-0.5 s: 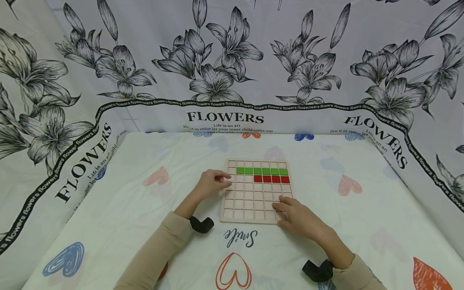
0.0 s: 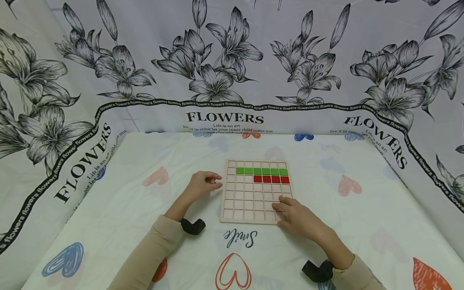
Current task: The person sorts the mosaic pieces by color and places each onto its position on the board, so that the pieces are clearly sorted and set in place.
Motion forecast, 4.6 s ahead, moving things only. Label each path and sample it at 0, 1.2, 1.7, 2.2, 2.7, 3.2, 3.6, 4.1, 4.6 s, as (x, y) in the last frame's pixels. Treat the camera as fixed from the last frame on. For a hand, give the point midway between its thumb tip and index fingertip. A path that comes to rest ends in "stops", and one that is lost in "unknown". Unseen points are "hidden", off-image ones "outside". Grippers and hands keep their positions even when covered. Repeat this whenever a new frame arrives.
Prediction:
red square mosaic tile: (210, 184) (210, 184) (210, 184) (210, 184) (211, 185) (211, 183) (213, 181) (218, 179) (223, 177)
left hand: (216, 183) (203, 185) (204, 185) (204, 186) (203, 187) (204, 185) (206, 184) (210, 181) (215, 180)

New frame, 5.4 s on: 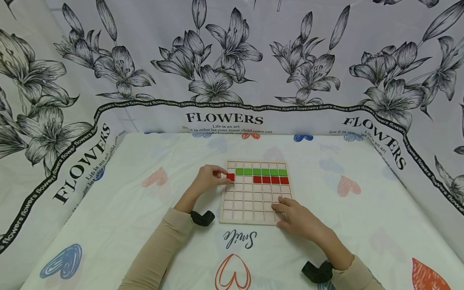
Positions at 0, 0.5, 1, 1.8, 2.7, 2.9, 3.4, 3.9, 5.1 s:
red square mosaic tile: (231, 176) (235, 177) (237, 176) (243, 176) (247, 177) stops
left hand: (224, 179) (228, 179) (231, 178) (237, 179) (242, 178) stops

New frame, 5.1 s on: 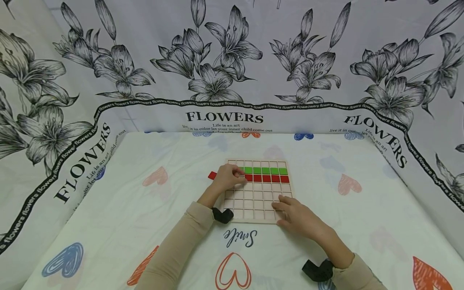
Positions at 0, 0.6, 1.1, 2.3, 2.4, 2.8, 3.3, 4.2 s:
left hand: (240, 179) (232, 178) (227, 177) (209, 174) (209, 174) (207, 175) stops

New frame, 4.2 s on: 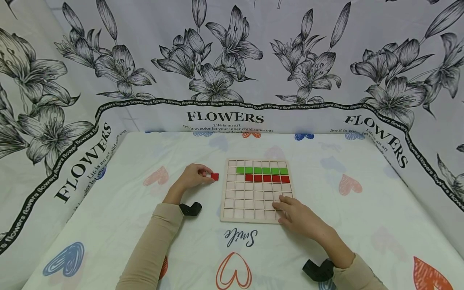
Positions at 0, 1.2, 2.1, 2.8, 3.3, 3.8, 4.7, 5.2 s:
red square mosaic tile: (215, 176) (216, 176) (220, 174) (223, 174) (227, 174) (231, 173) (237, 175) (238, 176)
left hand: (207, 178) (209, 178) (212, 176) (217, 176) (221, 176) (225, 176) (231, 177) (232, 177)

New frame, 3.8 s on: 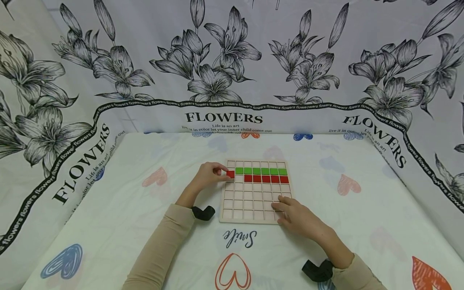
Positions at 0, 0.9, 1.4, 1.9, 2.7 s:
red square mosaic tile: (230, 174) (236, 175) (237, 176) (239, 177) hidden

